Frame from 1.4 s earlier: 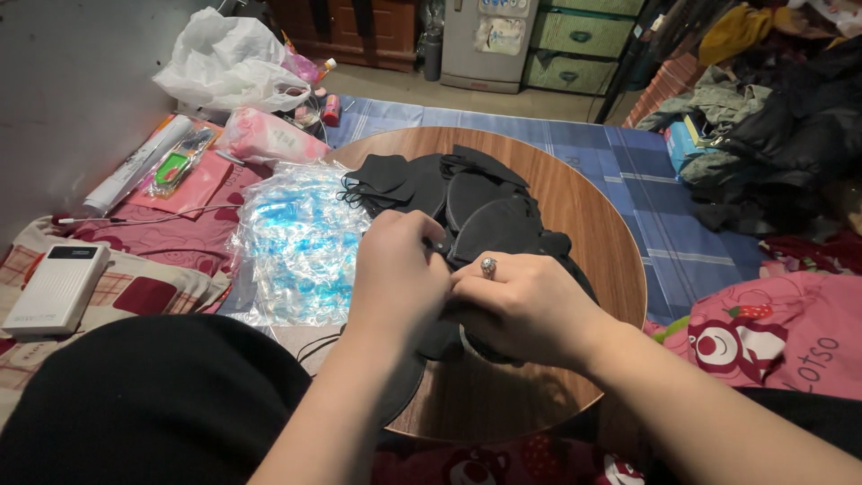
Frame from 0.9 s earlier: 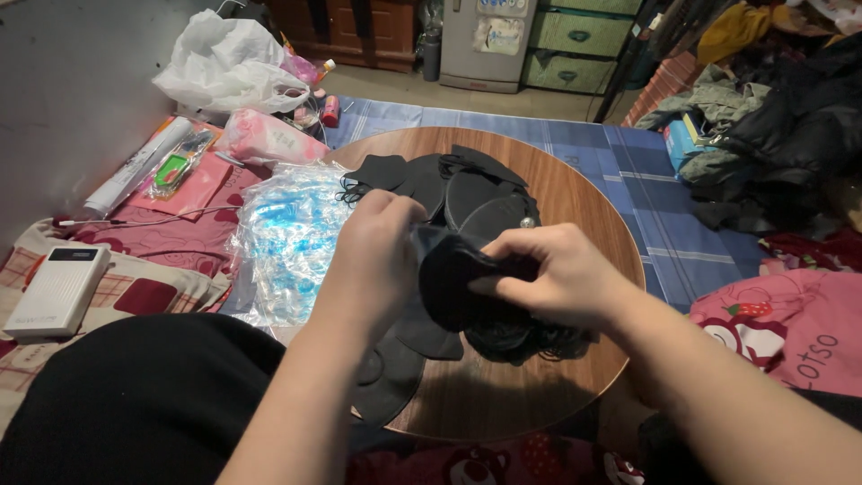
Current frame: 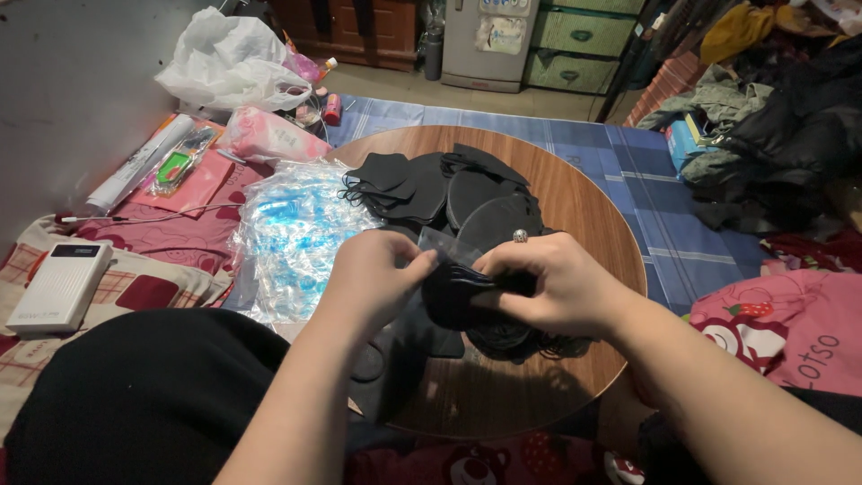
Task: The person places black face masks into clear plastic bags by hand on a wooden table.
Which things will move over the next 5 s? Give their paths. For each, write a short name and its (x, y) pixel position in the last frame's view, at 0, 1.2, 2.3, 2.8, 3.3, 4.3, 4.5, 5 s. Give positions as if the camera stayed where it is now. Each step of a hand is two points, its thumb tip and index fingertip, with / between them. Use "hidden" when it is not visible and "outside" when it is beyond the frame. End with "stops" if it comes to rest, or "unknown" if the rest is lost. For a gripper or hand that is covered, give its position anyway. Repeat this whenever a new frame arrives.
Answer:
stack of black face masks: (474, 294) (483, 303) (527, 294) (525, 275) (522, 274) (521, 276) (519, 268) (503, 337)
clear plastic bag: (444, 253) (416, 318) (440, 289) (450, 258) (451, 258) (449, 252) (443, 226) (450, 237)
left hand: (434, 251)/(424, 266) (462, 279)/(450, 277) (412, 250)/(411, 261) (394, 219)/(415, 256) (410, 260)/(403, 268) (411, 236)/(423, 243) (379, 203)/(387, 205) (439, 246)/(441, 232)
right hand: (488, 293)/(482, 284) (483, 304)/(483, 291) (517, 271)/(527, 269) (527, 246)/(538, 247) (526, 244)/(537, 247) (522, 252)/(533, 251) (523, 248)/(532, 245) (500, 318)/(476, 278)

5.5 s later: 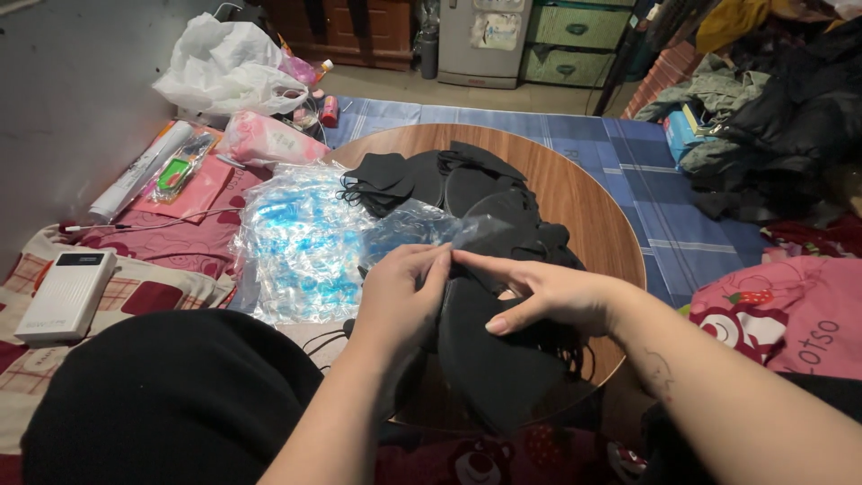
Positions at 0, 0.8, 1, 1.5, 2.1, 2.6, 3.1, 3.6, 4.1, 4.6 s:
stack of black face masks: (501, 344) (510, 300) (511, 298) (502, 291) (496, 268) (466, 256) (482, 279) (462, 283) (468, 267) (462, 259)
clear plastic bag: (424, 236) (434, 236) (431, 232) (431, 238) (451, 245) (457, 256) (478, 274) (466, 285) (470, 267) (456, 256)
left hand: (447, 256)/(454, 245) (467, 266)/(479, 247) (472, 270)/(480, 246) (472, 262)/(476, 240) (481, 249)/(484, 231) (530, 281)/(531, 256) (462, 250)/(466, 225) (407, 280)/(402, 280) (427, 237)/(426, 250) (430, 231)/(434, 235)
right hand: (492, 325)/(458, 251) (495, 265)/(488, 262) (497, 253)/(493, 255) (482, 252)/(480, 250) (516, 233)/(502, 240) (504, 248)/(491, 250) (501, 242)/(493, 230) (498, 257)/(492, 239) (513, 244)/(503, 223) (532, 218)/(517, 209)

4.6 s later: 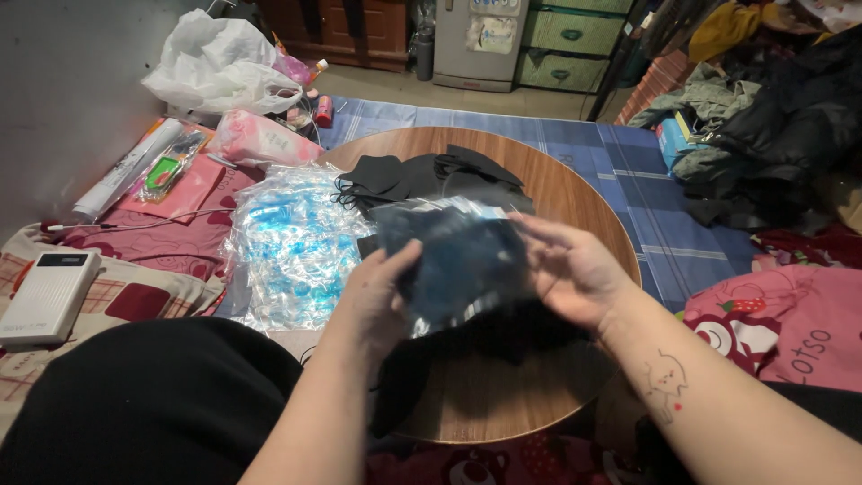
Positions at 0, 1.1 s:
stack of black face masks: (461, 267) (444, 246)
clear plastic bag: (454, 264) (437, 240)
left hand: (429, 239)/(432, 243) (437, 222)/(430, 230)
right hand: (531, 226)/(516, 216) (484, 246)/(478, 234)

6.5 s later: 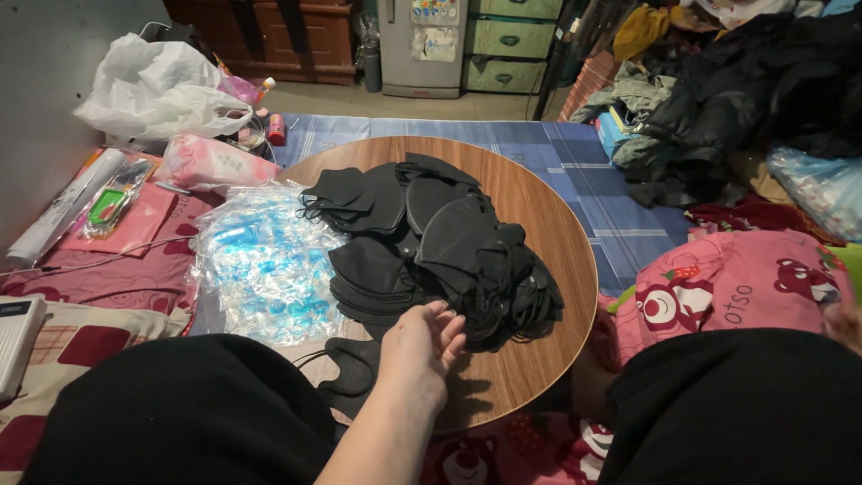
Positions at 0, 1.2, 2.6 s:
folded black face mask: (455, 240) (456, 242) (451, 308)
left hand: (428, 316)/(441, 304) (452, 337)/(471, 329) (407, 279)/(423, 301)
right hand: (830, 267)/(807, 287) (453, 252)/(461, 226) (457, 281)/(462, 276)

